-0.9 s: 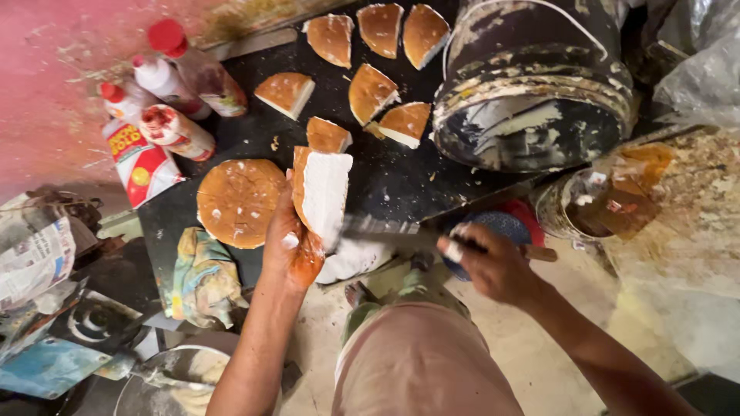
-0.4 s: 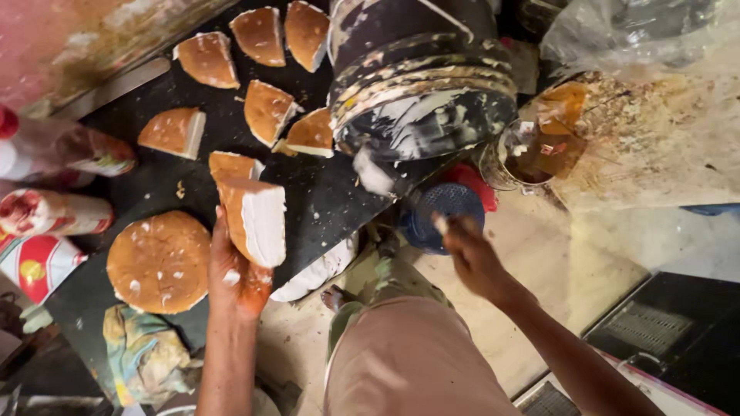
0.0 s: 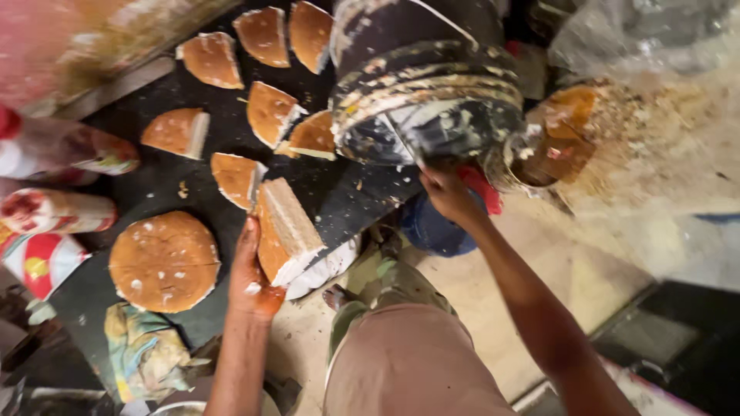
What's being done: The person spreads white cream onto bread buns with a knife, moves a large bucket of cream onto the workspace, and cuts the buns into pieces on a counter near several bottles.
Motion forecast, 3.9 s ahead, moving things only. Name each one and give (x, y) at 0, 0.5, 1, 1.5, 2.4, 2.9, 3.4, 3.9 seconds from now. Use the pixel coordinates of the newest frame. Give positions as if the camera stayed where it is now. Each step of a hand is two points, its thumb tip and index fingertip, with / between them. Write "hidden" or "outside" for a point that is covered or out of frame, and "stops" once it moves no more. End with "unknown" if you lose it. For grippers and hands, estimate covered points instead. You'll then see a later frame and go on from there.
long spreading knife with wooden handle: (419, 162) (355, 241) (331, 239) (321, 248) (346, 271) (421, 236) (430, 224) (432, 219)
quarter wedge of bun: (284, 231) (269, 265) (188, 325) (179, 350) (177, 288) (170, 172) (141, 185) (147, 196)
left hand: (247, 223)/(269, 206) (256, 231)/(285, 220) (206, 262)/(240, 253) (204, 279)/(233, 265) (196, 240)/(227, 224) (166, 162)/(174, 174) (138, 186)/(141, 188) (154, 143)/(125, 120)
right hand: (425, 180)/(423, 175) (388, 267)/(374, 253) (383, 264)/(366, 256) (354, 254)/(325, 251) (377, 276)/(345, 275) (448, 270)/(443, 264) (456, 259)/(451, 252) (454, 257)/(454, 254)

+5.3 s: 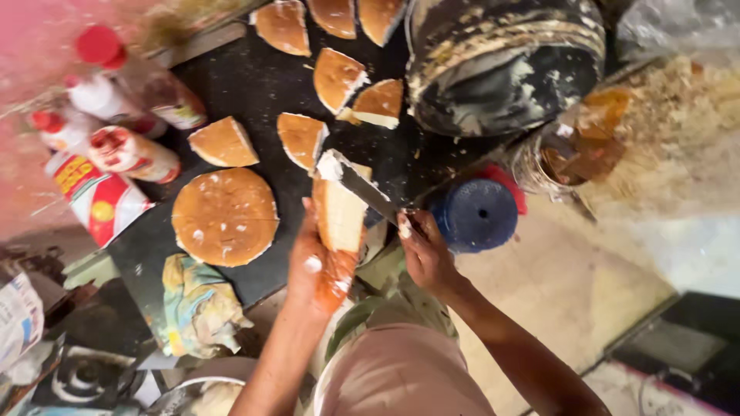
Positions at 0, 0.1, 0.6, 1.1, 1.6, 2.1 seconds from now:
long spreading knife with wooden handle: (387, 209) (376, 209) (372, 196) (384, 212) (380, 248) (373, 245)
quarter wedge of bun: (341, 210) (329, 216) (290, 221) (284, 219) (274, 219) (275, 213)
left hand: (303, 202)/(329, 190) (296, 211)/(318, 195) (263, 216)/(285, 201) (257, 215)/(284, 200) (252, 211)/(283, 204) (252, 214)/(274, 199)
right hand: (407, 237)/(398, 223) (401, 239)/(388, 224) (407, 231)/(400, 222) (411, 232)/(394, 220) (411, 254)/(379, 246) (404, 252)/(377, 242)

